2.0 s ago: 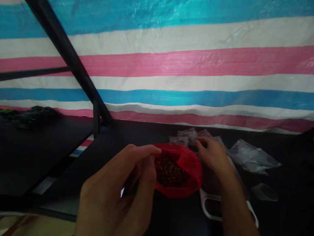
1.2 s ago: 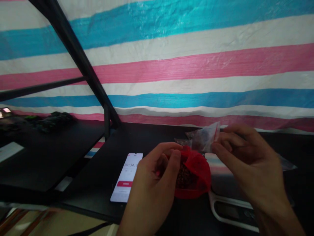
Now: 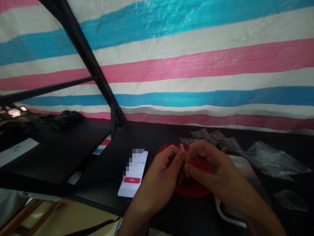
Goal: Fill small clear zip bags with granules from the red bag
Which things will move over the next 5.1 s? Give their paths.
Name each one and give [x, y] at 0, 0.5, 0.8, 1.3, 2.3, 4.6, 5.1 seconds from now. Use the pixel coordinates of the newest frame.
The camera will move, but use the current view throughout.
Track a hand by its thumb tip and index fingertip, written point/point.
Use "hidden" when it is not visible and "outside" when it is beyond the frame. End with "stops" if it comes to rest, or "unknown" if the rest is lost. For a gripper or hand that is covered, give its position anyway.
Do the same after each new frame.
small clear zip bag: [184, 159] [187, 163] [189, 161] [183, 145] [183, 164] [271, 151] [271, 153]
left hand: [188, 150]/[187, 166] [188, 153]/[188, 168] [191, 155]/[188, 168] [175, 142]/[174, 154] [178, 153]/[182, 155] [167, 150]/[171, 152] [161, 149]/[164, 152]
right hand: [183, 166]/[186, 160] [184, 159]/[185, 149] [188, 156]/[189, 148] [194, 139]/[189, 143] [192, 155]/[185, 152] [253, 148]/[251, 148] [228, 142]/[231, 136]

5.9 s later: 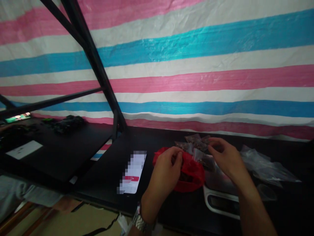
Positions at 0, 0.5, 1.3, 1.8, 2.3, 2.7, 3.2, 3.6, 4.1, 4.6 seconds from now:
small clear zip bag: [204, 159] [192, 150] [176, 150] [177, 150] [185, 149] [179, 150] [175, 154] [173, 151] [174, 154] [210, 138]
left hand: [181, 152]/[186, 156] [179, 148]/[182, 149] [176, 146]/[177, 150] [181, 149]/[182, 156] [182, 153]/[181, 159] [173, 150]/[174, 155] [168, 150]/[171, 144] [169, 148]/[175, 149] [170, 151]/[178, 151] [166, 151]/[171, 147]
right hand: [207, 144]/[205, 139] [191, 147]/[186, 139] [177, 149]/[177, 141] [177, 153]/[178, 140] [188, 146]/[188, 137] [185, 140]/[182, 139] [180, 149]/[178, 142] [179, 151]/[177, 142] [180, 148]/[179, 147] [218, 138]/[223, 135]

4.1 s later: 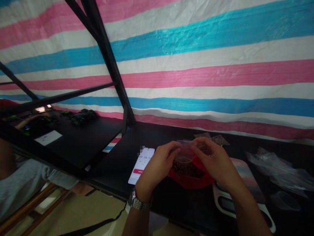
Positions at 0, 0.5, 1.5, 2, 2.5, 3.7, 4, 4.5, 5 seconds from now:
small clear zip bag: [184, 151] [223, 137] [258, 156] hidden hidden hidden hidden hidden hidden
small clear zip bag: hidden [209, 146] [208, 147] [216, 141] [204, 148] [194, 149] [190, 147] [185, 151] [185, 149]
left hand: [181, 148]/[188, 149] [176, 148]/[181, 145] [176, 144]/[182, 145] [176, 141]/[181, 141] [200, 151]/[202, 159] [188, 155]/[184, 158] [185, 156]/[182, 159] [178, 149]/[179, 139] [180, 146]/[185, 146]
right hand: [191, 146]/[190, 144] [233, 138]/[238, 135] [216, 144]/[212, 143] [221, 139]/[221, 136] [212, 145]/[212, 138] [198, 144]/[200, 152] [194, 142]/[193, 140] [189, 148]/[190, 141] [189, 148]/[188, 141]

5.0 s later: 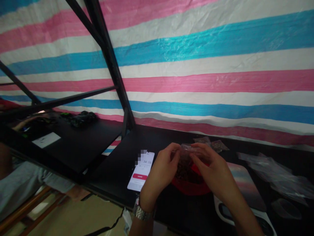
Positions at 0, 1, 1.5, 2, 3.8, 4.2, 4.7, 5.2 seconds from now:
small clear zip bag: [186, 155] [190, 153] [189, 154] [187, 156] [271, 166] hidden hidden hidden
small clear zip bag: [219, 146] [219, 146] [219, 146] [219, 146] [219, 146] [216, 144] [211, 146] [209, 145]
left hand: [181, 151]/[186, 151] [185, 154]/[187, 152] [189, 153]/[194, 154] [184, 156]/[190, 153] [172, 148]/[173, 147] [171, 148]/[173, 148] [169, 149]/[172, 148] [187, 152]/[191, 152]
right hand: [190, 153]/[189, 146] [189, 156]/[188, 160] [191, 154]/[190, 150] [191, 153]/[189, 148] [232, 147]/[227, 147] [206, 150]/[206, 154] [206, 148]/[204, 152] [218, 142]/[218, 136]

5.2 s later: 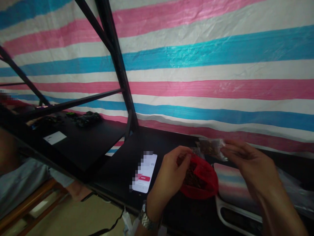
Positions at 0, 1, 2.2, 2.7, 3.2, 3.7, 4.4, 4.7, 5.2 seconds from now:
small clear zip bag: [213, 149] [196, 155] [194, 158] [193, 160] [197, 157] [281, 175] [291, 176] hidden hidden
small clear zip bag: [197, 151] [197, 151] [197, 151] [197, 151] [197, 151] [197, 151] [197, 151] [194, 151] [205, 140]
left hand: [190, 155]/[195, 155] [192, 157]/[192, 161] [186, 154]/[192, 154] [186, 154]/[191, 153] [186, 154]/[192, 155] [181, 152]/[184, 154] [190, 154]/[194, 157] [180, 152]/[184, 155] [173, 155]/[178, 153]
right hand: [221, 147]/[221, 140] [197, 151]/[197, 143] [197, 154]/[193, 144] [199, 152]/[195, 145] [202, 148]/[199, 142] [295, 168]/[285, 166] [207, 153]/[202, 151] [198, 153]/[196, 156] [209, 138]/[206, 133]

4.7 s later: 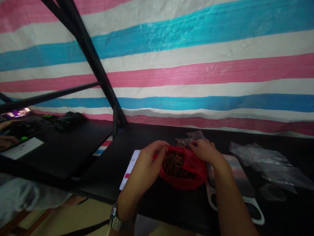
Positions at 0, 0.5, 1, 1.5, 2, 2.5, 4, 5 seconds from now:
small clear zip bag: [184, 142] [191, 131] [176, 147] [177, 155] [176, 159] [174, 163] [170, 161] [175, 152]
left hand: [167, 146]/[172, 148] [161, 150]/[167, 147] [176, 145]/[179, 146] [183, 145]/[183, 153] [186, 149]/[182, 158] [184, 149]/[181, 158] [178, 146]/[175, 158] [181, 147]/[180, 155]
right hand: [188, 144]/[187, 148] [197, 128]/[195, 123] [184, 148]/[188, 137] [179, 156]/[182, 148] [178, 161]/[179, 148] [176, 161]/[178, 154] [171, 153]/[174, 140] [180, 147]/[178, 140]

